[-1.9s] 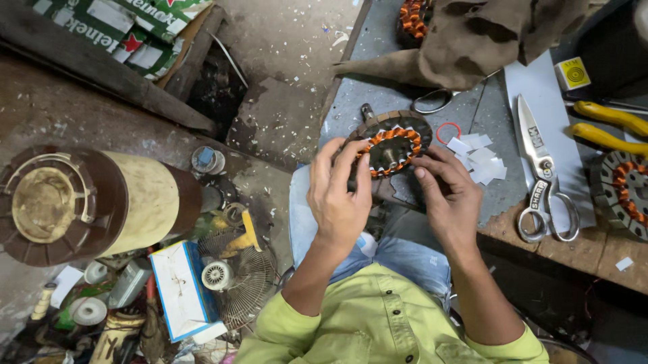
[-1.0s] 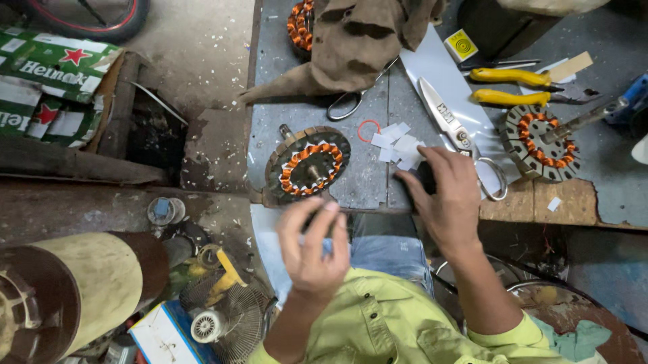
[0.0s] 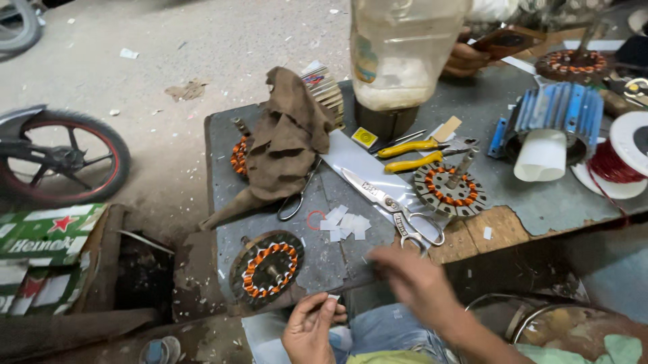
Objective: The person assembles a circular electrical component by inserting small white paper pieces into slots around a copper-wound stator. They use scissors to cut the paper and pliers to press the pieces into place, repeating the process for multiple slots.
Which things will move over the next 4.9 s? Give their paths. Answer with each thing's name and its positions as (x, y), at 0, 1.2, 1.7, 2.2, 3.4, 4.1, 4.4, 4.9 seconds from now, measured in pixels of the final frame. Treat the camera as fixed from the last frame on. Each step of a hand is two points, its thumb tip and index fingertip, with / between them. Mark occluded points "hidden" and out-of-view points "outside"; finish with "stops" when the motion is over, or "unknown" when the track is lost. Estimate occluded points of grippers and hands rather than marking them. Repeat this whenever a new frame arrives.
large silver scissors: (391, 205) (377, 303) (369, 289) (370, 287) (383, 219) stops
small white paper piece: (332, 298) (335, 257) (322, 260) (326, 263) (352, 276) (345, 302) (337, 295) (292, 254)
left hand: (331, 304)/(326, 298) (337, 261)/(330, 245) (326, 262)/(319, 244) (331, 266)/(324, 247) (337, 289)/(337, 278) (343, 305)/(337, 301) (334, 300)/(331, 295) (235, 254)/(239, 240)
right hand: (387, 273)/(375, 252) (396, 352)/(374, 290) (370, 306)/(371, 293) (370, 323)/(371, 282) (363, 277)/(362, 263) (352, 300)/(344, 290) (349, 304)/(338, 290) (300, 256)/(299, 245)

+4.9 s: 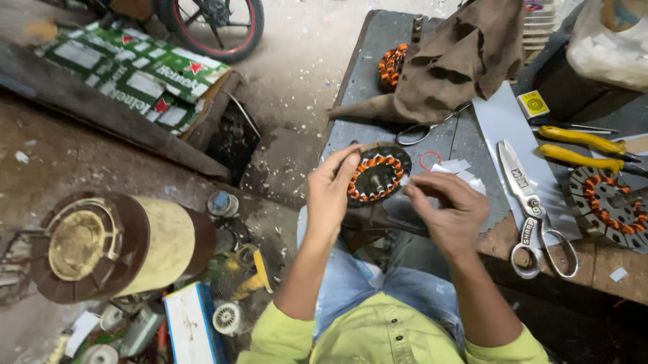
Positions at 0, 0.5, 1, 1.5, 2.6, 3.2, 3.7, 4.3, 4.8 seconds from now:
copper-wound stator with shaft: (376, 175) (377, 178) (379, 179) (386, 188) (390, 198) (375, 175) stops
small white paper piece: (404, 181) (381, 176) (382, 183) (394, 193) hidden hidden hidden hidden hidden
small white paper piece: hidden hidden hidden hidden hidden hidden (470, 187) (446, 230) (436, 218)
left hand: (357, 152)/(362, 143) (368, 184)/(369, 168) (372, 189)/(371, 170) (376, 197)/(374, 183) (385, 209)/(381, 188) (367, 162)/(363, 149) (375, 197)/(353, 180) (439, 234)/(441, 221) (431, 222)/(435, 209)
right hand: (409, 187)/(416, 176) (389, 179)/(395, 172) (387, 181)/(394, 177) (392, 203)/(422, 153) (399, 217)/(427, 162) (473, 200)/(486, 185) (467, 196)/(473, 181) (468, 236)/(474, 219) (525, 251)/(549, 211)

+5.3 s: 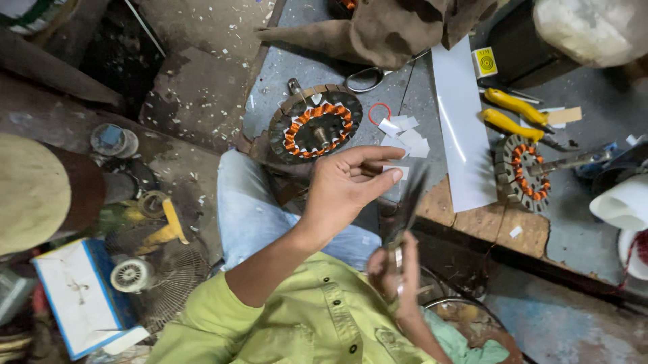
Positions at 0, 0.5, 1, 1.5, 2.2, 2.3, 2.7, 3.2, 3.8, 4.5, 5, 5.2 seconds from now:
copper-wound stator with shaft: (316, 126) (316, 126) (316, 126) (316, 126) (316, 126) (316, 126) (316, 126) (313, 122) (321, 136) (334, 155) (338, 156) (313, 127)
large silver scissors: (401, 231) (383, 218) (404, 213) (496, 177) (462, 164) stops
small white paper piece: (397, 173) (391, 172) (391, 177) (356, 212) (381, 212) (377, 207) (362, 196) (394, 169) (327, 136) (340, 156) hidden hidden
left hand: (396, 176)/(399, 152) (394, 177)/(399, 148) (391, 184)/(396, 166) (355, 202)/(363, 197) (377, 219)/(376, 210) (373, 220)/(369, 213) (354, 205)/(351, 198) (276, 122)/(263, 91) (313, 147)/(309, 125) (327, 173)/(324, 151) (327, 168)/(326, 142) (297, 112)/(305, 94)
right hand: (387, 259)/(404, 225) (368, 259)/(378, 215) (381, 248)/(412, 212) (456, 219)/(477, 189) (392, 215)/(391, 205) (387, 213)/(386, 203) (384, 209)/(369, 188) (400, 175)/(409, 166) (335, 142)/(341, 131) (340, 169)/(398, 104) (354, 173)/(390, 110) (442, 145)/(451, 132)

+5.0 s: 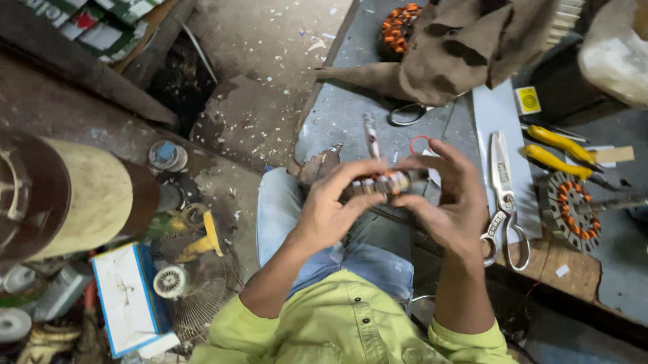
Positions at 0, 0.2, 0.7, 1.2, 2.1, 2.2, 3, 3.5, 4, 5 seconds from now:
copper-wound stator with shaft: (385, 184) (364, 157) stops
large silver scissors: (505, 200) (505, 200) (505, 200) (505, 200) (505, 200) (505, 200) (464, 259) (431, 242) (435, 246) (506, 197)
small white paper piece: hidden hidden hidden hidden hidden (436, 232) (434, 204) (432, 200) (433, 202) (442, 237)
left hand: (377, 195)/(377, 171) (353, 144)/(360, 128) (365, 141)/(349, 115) (418, 231)/(424, 209) (416, 227)/(419, 203) (428, 232)/(436, 218) (433, 208)/(435, 190) (435, 204)/(440, 183) (435, 211)/(438, 186) (429, 246)/(433, 234)
right hand: (401, 201)/(440, 145) (488, 179)/(497, 167) (462, 193)/(467, 178) (454, 241)/(457, 227) (450, 218)/(461, 210) (455, 240)/(465, 230) (436, 279)/(462, 248) (403, 281)/(423, 235) (405, 278)/(425, 241) (448, 249)/(453, 235)

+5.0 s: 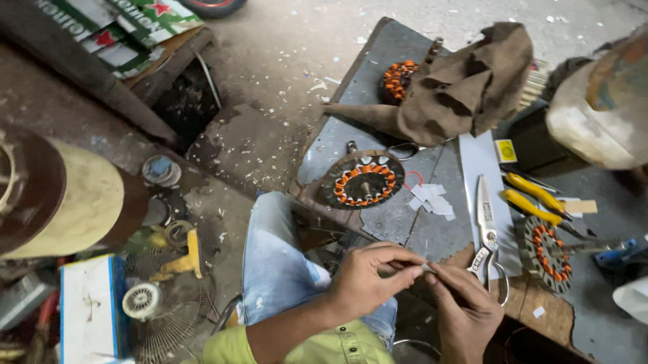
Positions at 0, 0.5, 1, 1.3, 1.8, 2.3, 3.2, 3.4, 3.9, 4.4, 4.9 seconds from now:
copper-wound stator with shaft: (363, 181) (363, 181) (363, 181) (363, 181) (363, 186) (376, 193) (386, 211) (369, 189) (368, 182) stops
small white paper piece: (426, 267) (392, 259) (387, 257) (413, 257) (397, 222) (378, 200) hidden hidden hidden hidden hidden
small white paper piece: hidden hidden hidden hidden hidden hidden hidden hidden hidden (450, 231) (411, 252)
left hand: (414, 273)/(418, 263) (388, 262)/(386, 260) (382, 258)/(380, 253) (342, 209)/(334, 198) (343, 187)/(347, 173) (364, 205)/(366, 188) (373, 222)/(375, 195) (352, 181)/(361, 164) (351, 169)/(351, 154) (351, 177)/(344, 149) (378, 258)/(378, 244)
right hand: (431, 280)/(436, 266) (407, 275)/(403, 266) (394, 281)/(397, 257) (417, 258)/(424, 249) (402, 227)/(410, 218) (383, 199)/(390, 192) (390, 227)/(431, 178) (469, 211)/(481, 198) (449, 223)/(459, 210) (453, 245)/(458, 231) (413, 276)/(420, 253)

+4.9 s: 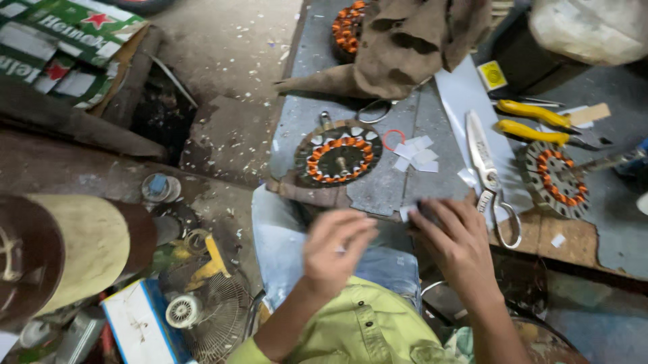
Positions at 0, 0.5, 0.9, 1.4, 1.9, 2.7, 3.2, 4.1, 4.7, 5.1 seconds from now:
large silver scissors: (489, 180) (489, 180) (496, 187) (422, 254) (426, 244) (508, 204) (505, 192) stops
small white paper piece: (408, 213) (400, 234) (411, 219) (416, 196) (406, 196) (412, 228) (401, 239) (394, 229) (402, 220) (394, 181)
small white paper piece: (467, 177) (467, 177) (467, 177) (467, 177) (467, 177) (467, 177) (449, 166) (443, 165) stops
left hand: (371, 232)/(366, 219) (395, 238)/(397, 225) (406, 224)/(410, 210) (417, 198)/(417, 179) (413, 200)/(414, 181) (405, 230)/(410, 221) (394, 235)/(397, 233) (389, 231)/(387, 228) (375, 215)/(375, 204) (340, 159)/(329, 127)
right hand: (416, 237)/(417, 212) (487, 233)/(500, 211) (490, 239)/(524, 193) (435, 258)/(400, 288) (408, 263)/(412, 249) (482, 234)/(527, 221) (468, 207)/(454, 174) (402, 227)/(402, 219) (412, 229)/(415, 214) (400, 189)/(408, 177)

